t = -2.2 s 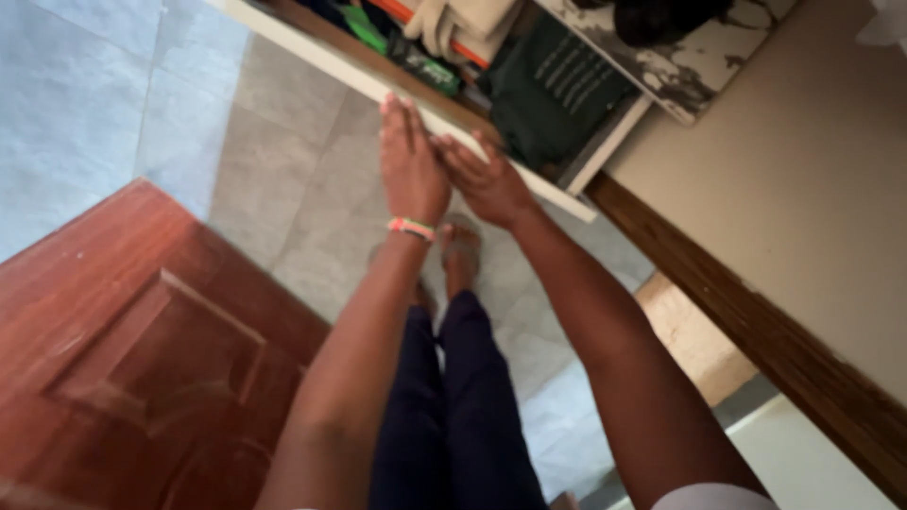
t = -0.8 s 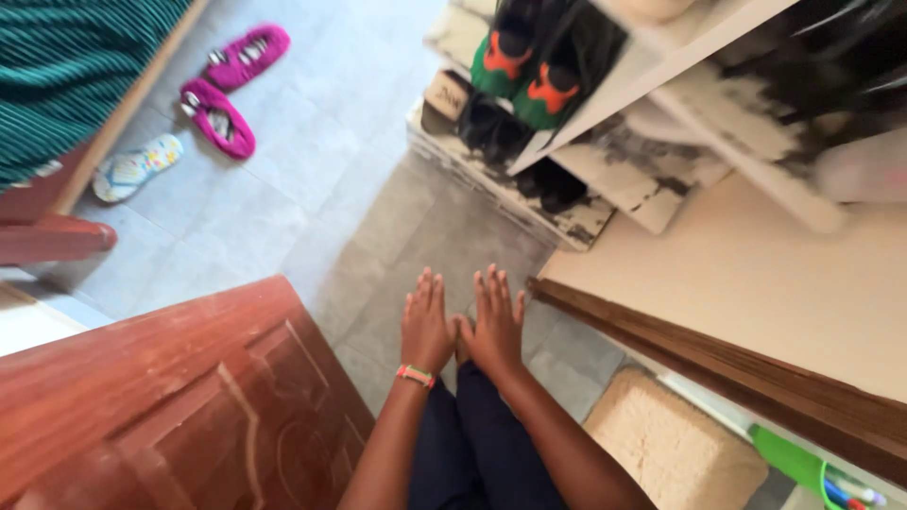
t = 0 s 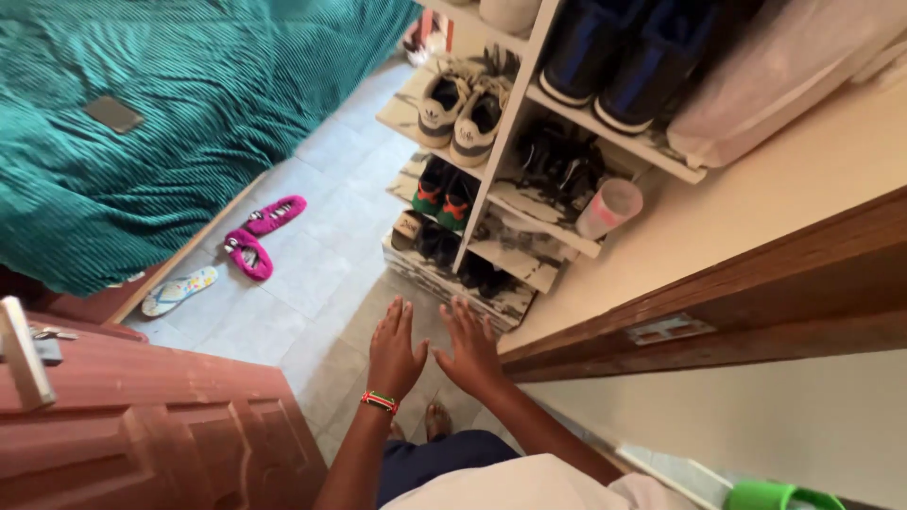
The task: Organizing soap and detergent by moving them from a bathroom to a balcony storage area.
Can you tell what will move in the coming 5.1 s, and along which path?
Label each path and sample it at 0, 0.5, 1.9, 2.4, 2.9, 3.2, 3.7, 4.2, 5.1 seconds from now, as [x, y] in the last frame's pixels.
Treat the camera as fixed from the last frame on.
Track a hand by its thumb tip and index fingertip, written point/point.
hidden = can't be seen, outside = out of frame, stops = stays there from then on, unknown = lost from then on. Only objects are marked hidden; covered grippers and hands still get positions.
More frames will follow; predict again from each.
left hand: [427, 340]/[408, 301] [409, 341]/[385, 305] [272, 162]/[246, 129] [249, 78]/[219, 39] [244, 22]/outside outside outside outside outside
right hand: [436, 346]/[446, 305] [423, 366]/[429, 304] [265, 180]/[259, 129] [245, 90]/[228, 42] [239, 21]/outside outside outside outside outside

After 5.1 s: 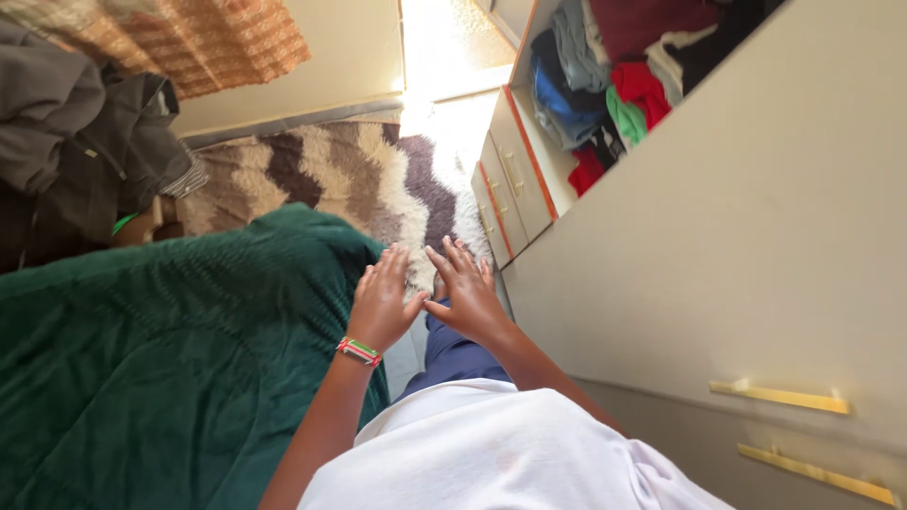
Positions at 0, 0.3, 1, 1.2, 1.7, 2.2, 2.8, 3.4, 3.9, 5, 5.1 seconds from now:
left hand: [424, 295]/[404, 249] [409, 189]/[386, 145] outside outside outside outside outside outside outside outside outside
right hand: [426, 304]/[429, 249] [416, 204]/[420, 147] outside outside outside outside outside outside outside outside outside

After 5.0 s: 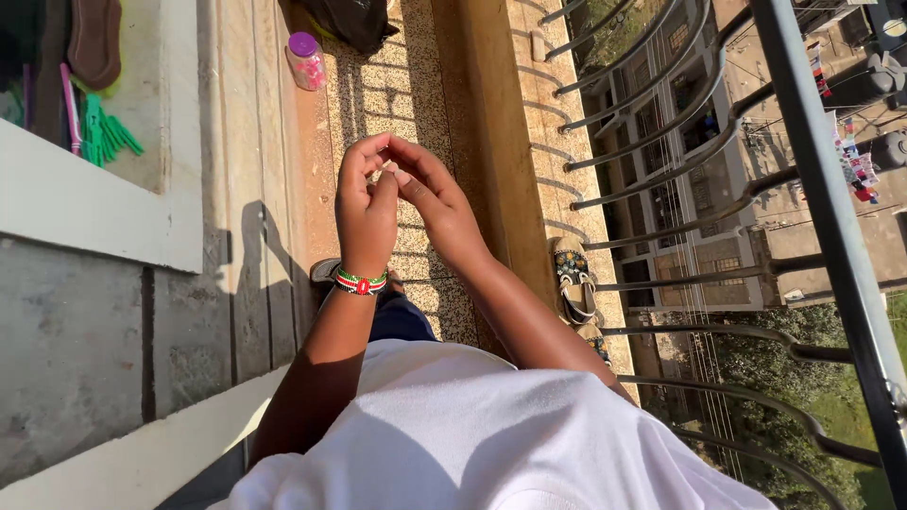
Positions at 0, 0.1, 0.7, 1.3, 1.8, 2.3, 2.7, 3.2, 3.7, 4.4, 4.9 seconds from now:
clear plastic jar: [308, 68] [308, 68] [308, 68] [308, 68] [308, 68] [308, 68] [308, 68] [318, 59] outside outside outside
purple jar lid: [302, 45] [302, 45] [302, 45] [302, 45] [302, 45] [302, 45] [302, 45] [308, 35] outside outside outside
pink detergent packet: [310, 72] [310, 72] [310, 72] [310, 72] [310, 72] hidden hidden hidden outside outside outside
left hand: [393, 169]/[387, 138] [373, 129]/[366, 96] [300, 32]/[294, 0] outside outside outside [311, 34]/[305, 25] [305, 39]/[296, 31] outside outside outside
right hand: [402, 176]/[392, 140] [382, 133]/[371, 100] [306, 28]/[301, 7] outside outside outside [312, 26]/[311, 10] [315, 51]/[299, 31] outside outside outside

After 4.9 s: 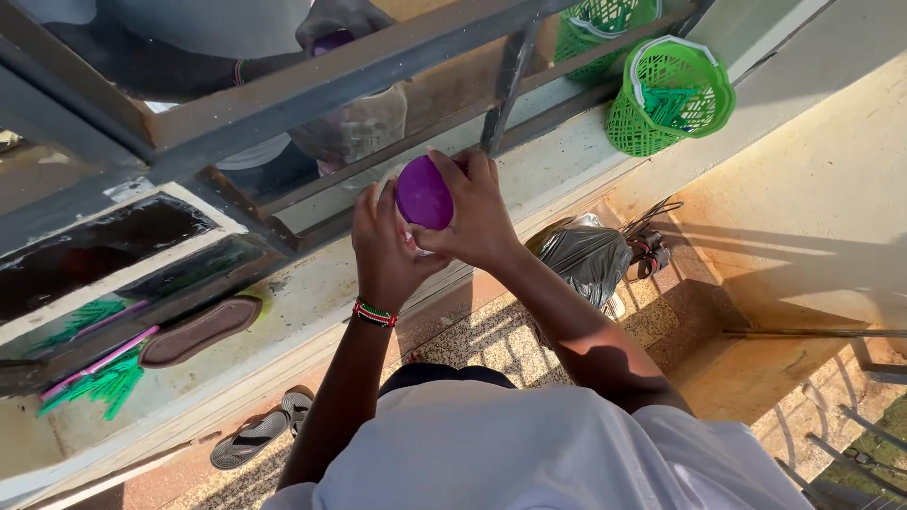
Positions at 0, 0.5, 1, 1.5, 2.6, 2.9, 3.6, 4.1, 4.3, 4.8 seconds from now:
clear plastic jar: [421, 227] [412, 235] [447, 239] [427, 216] [437, 234] stops
purple jar lid: [428, 193] [419, 201] [455, 210] [494, 176] [495, 206] stops
pink detergent packet: [412, 238] [408, 247] [431, 252] [414, 237] [418, 244] [424, 188] [444, 128] [444, 135] [438, 148] [432, 145]
left hand: [453, 251]/[389, 176] [441, 253]/[374, 187] [457, 272]/[413, 185] [452, 279]/[380, 190] [413, 214]/[419, 217] [420, 177]/[421, 171] [428, 116]/[426, 128] [405, 175]/[400, 175] [407, 186]/[404, 176] [398, 197]/[379, 158]
right hand: [417, 231]/[438, 149] [428, 248]/[398, 161] [508, 241]/[424, 210] [497, 212]/[496, 146] [442, 264]/[456, 189] [451, 262]/[473, 171] [496, 159]/[477, 146] [496, 135]/[486, 106] [486, 145]/[481, 111] [482, 142]/[474, 106]

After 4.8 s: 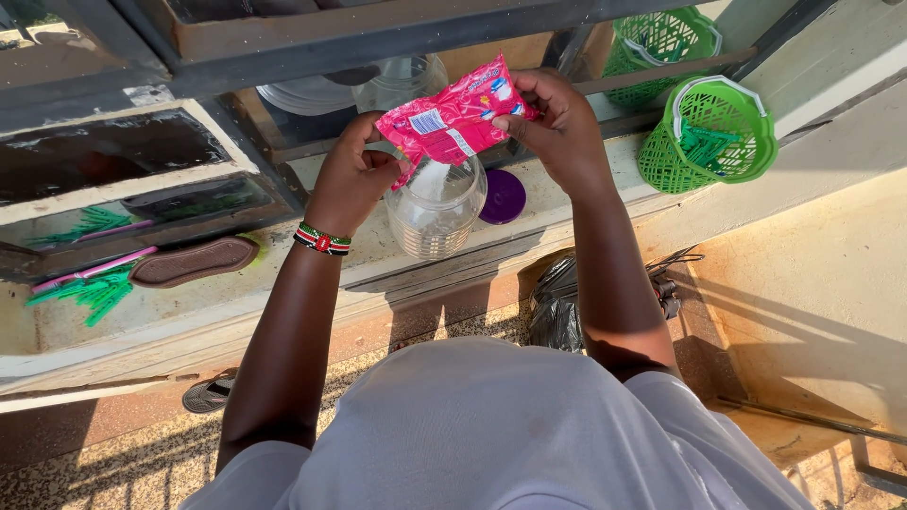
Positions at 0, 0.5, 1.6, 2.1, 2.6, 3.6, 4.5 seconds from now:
pink detergent packet: [452, 120] [445, 117] [466, 129] [463, 136] [460, 131] [454, 94] [587, 178]
left hand: [407, 163]/[398, 121] [394, 173]/[379, 123] [486, 119]/[472, 91] [471, 113]/[460, 97] [436, 149]/[436, 130] [429, 120]/[427, 112] [565, 192]/[540, 166]
right hand: [498, 122]/[498, 84] [488, 122]/[488, 81] [480, 149]/[487, 106] [509, 139]/[511, 138] [511, 150]/[524, 113] [522, 172]/[533, 140] [600, 195]/[590, 195]

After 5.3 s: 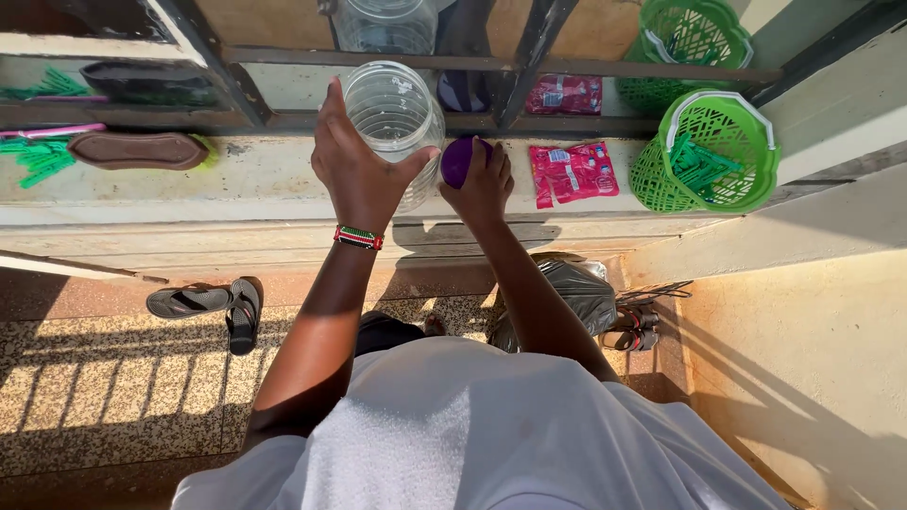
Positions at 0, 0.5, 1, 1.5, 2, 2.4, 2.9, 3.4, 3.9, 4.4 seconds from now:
clear plastic jar: [393, 135] [292, 217] [31, 481] outside outside outside outside outside outside outside
purple jar lid: [462, 162] [392, 207] [99, 384] outside outside outside outside outside outside outside
left hand: [436, 153]/[331, 85] [327, 256]/[217, 209] [74, 501]/outside outside outside outside outside outside outside outside
right hand: [442, 187]/[480, 136] [386, 215]/[425, 178] [139, 368]/[156, 316] outside outside outside outside outside outside outside

